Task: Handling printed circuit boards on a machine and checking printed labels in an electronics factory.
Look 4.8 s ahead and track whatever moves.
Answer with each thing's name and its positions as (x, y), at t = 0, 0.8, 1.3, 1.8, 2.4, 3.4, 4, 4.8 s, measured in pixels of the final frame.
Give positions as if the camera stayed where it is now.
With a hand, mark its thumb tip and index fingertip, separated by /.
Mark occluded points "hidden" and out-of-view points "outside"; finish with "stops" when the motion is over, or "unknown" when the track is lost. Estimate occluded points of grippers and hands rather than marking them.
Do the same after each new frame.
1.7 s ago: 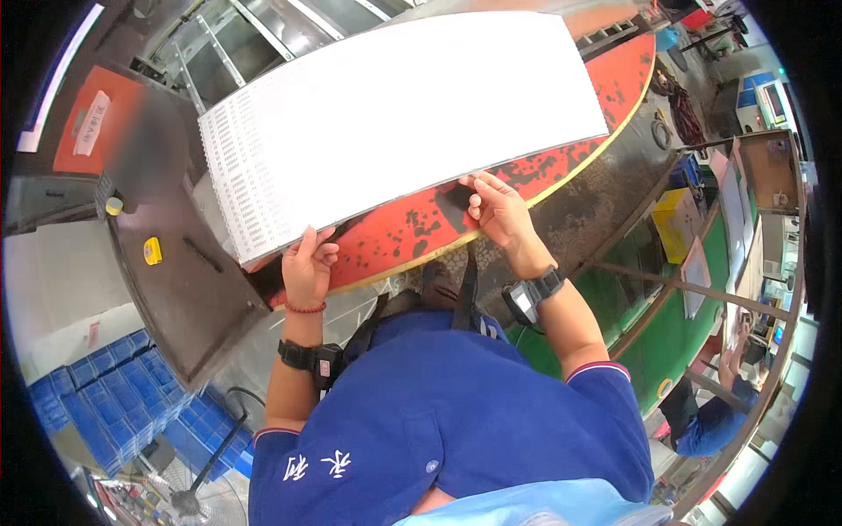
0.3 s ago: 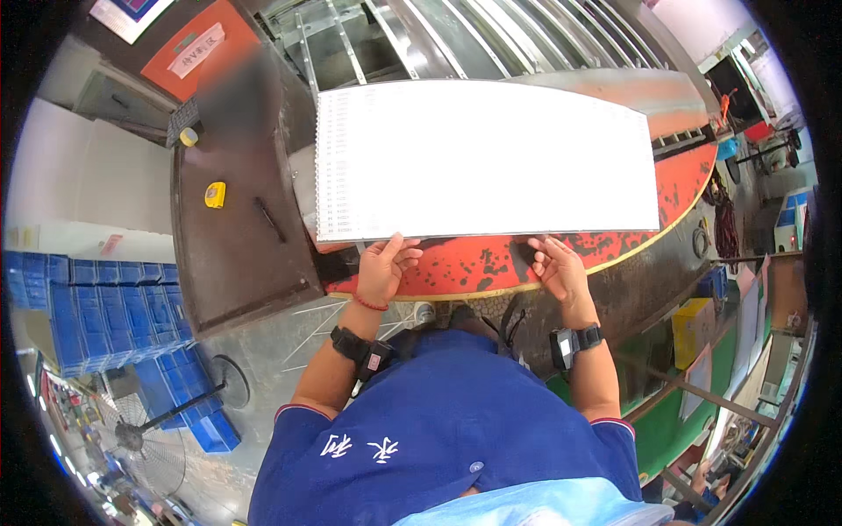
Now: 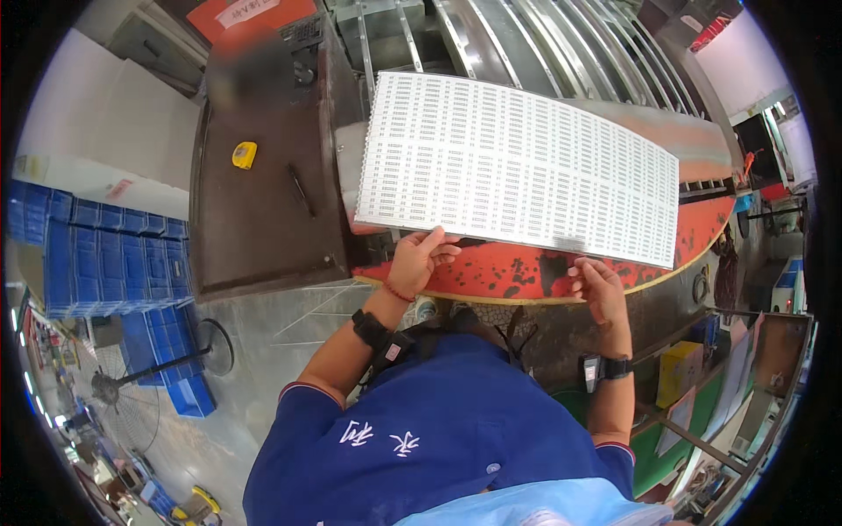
long white printed circuit board panel: (529, 164) (523, 174) (532, 169) (536, 167) (535, 164) (538, 170) (565, 175) (559, 184)
left hand: (436, 229)/(448, 233) (444, 261)/(450, 263) (477, 234)/(483, 236) (478, 236)/(483, 239) (478, 237)/(483, 237) (440, 229)/(451, 226) (452, 222)/(465, 229) (314, 199)/(311, 198)
right hand: (588, 263)/(578, 260) (577, 124)/(575, 104) (583, 127)/(584, 110) (597, 132)/(601, 113) (596, 130)/(600, 111) (590, 135)/(595, 121) (632, 239)/(637, 227) (685, 236)/(682, 235)

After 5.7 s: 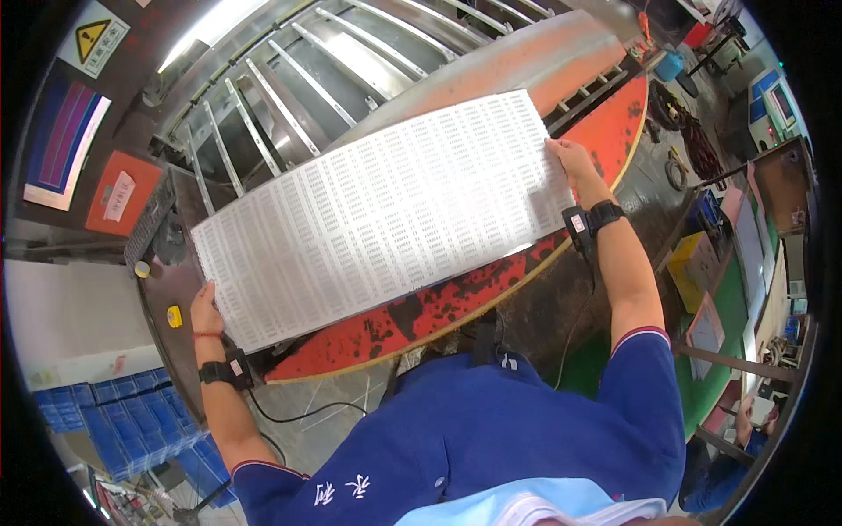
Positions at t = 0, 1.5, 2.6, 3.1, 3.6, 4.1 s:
long white printed circuit board panel: (384, 213) (463, 230) (461, 266) (456, 261) (446, 278) (445, 297)
left hand: (210, 282)/(218, 279) (206, 181)/(221, 176) (255, 84)/(266, 80) (284, 46)/(300, 43) (300, 39)/(314, 41) (332, 74)/(344, 81)
right hand: (548, 139)/(544, 147) (662, 301)/(656, 295) (575, 440)/(580, 428) (539, 464)/(547, 452) (510, 473)/(518, 457) (508, 495)/(515, 482)

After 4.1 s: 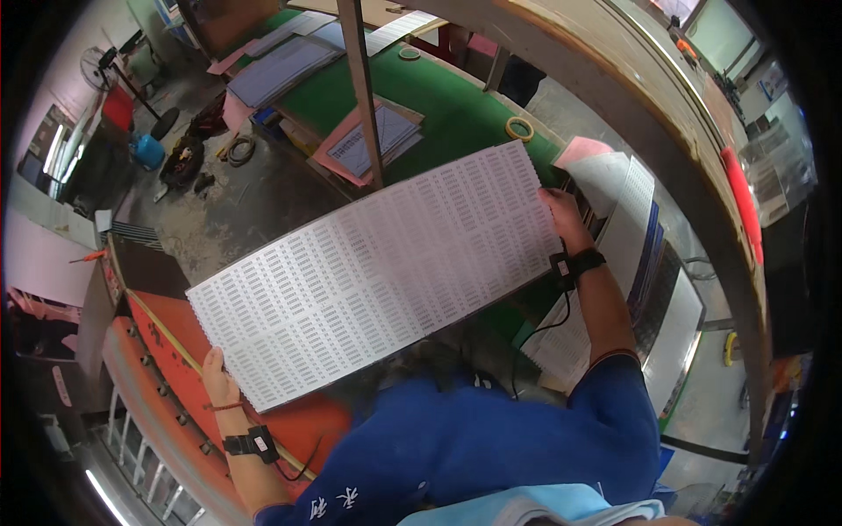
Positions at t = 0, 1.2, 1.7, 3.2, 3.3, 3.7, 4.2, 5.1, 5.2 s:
long white printed circuit board panel: (384, 270) (413, 288) (425, 275) (431, 266) (424, 268) (426, 266) (433, 249) (427, 255) (422, 257)
left hand: (217, 349)/(224, 343) (295, 373)/(301, 368) (291, 363)/(301, 356) (313, 355)/(323, 348) (311, 356)/(319, 351) (292, 335)/(272, 324) (301, 297)/(280, 279) (311, 346)/(318, 348) (312, 346)/(318, 349)
right hand: (543, 190)/(534, 192) (538, 184)/(549, 172) (607, 244)/(597, 243) (416, 360)/(414, 359) (407, 357)/(405, 350) (406, 358)/(406, 346) (402, 348)/(406, 340) (416, 344)/(416, 338) (417, 343)/(415, 338)

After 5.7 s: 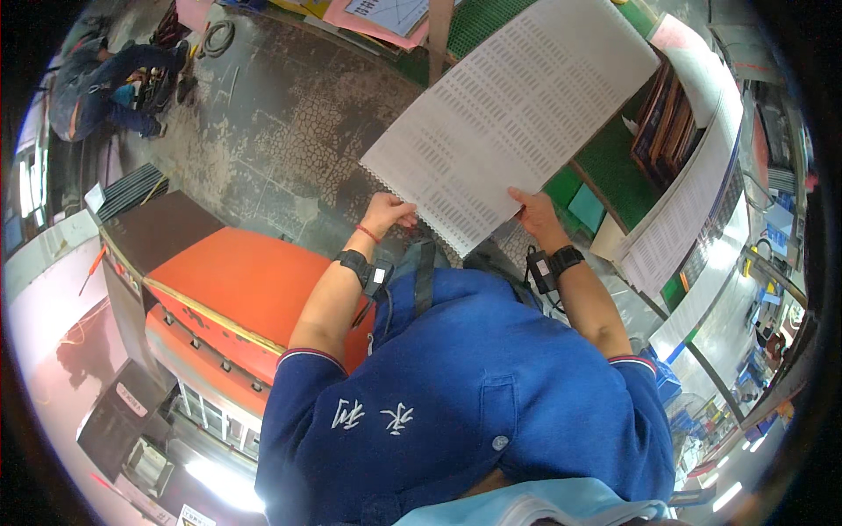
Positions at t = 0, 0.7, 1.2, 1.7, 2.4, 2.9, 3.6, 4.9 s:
long white printed circuit board panel: (513, 112) (514, 119) (521, 110) (531, 96) (541, 83) (553, 77) (552, 88) (552, 88)
left hand: (413, 205)/(413, 209) (414, 207)/(411, 212) (413, 207)/(410, 216) (413, 201)/(411, 210) (447, 192)/(445, 203) (455, 191)/(453, 199) (373, 181)/(376, 184) unknown
right hand: (512, 190)/(510, 180) (516, 191)/(515, 183) (512, 199)/(517, 196) (518, 188)/(518, 175) (548, 164)/(548, 158) (555, 184)/(560, 198) (581, 231)/(577, 224) (548, 268)/(544, 261)

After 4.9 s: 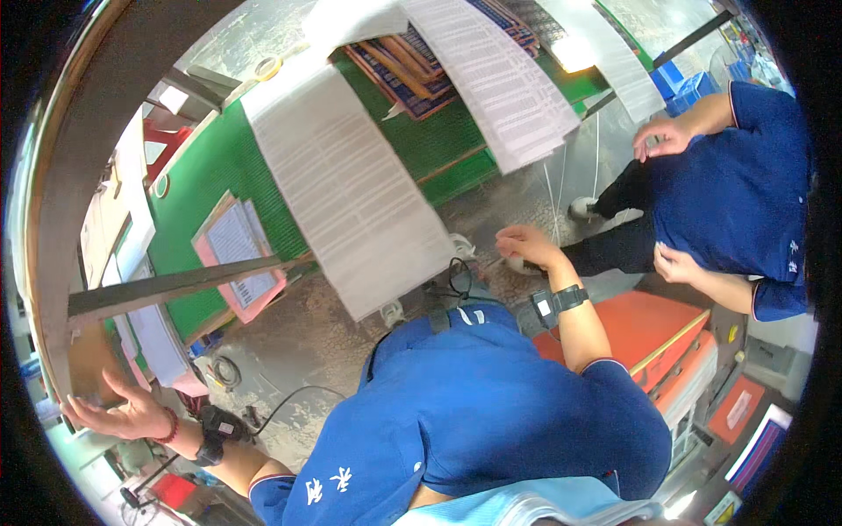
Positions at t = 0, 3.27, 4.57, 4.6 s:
left hand: (96, 365)/(70, 390) (78, 339)/(63, 364) (80, 365)/(62, 385) (80, 361)/(63, 383)
right hand: (502, 240)/(498, 238) (390, 374)/(393, 369) (382, 365)/(386, 360) (380, 364)/(385, 359)

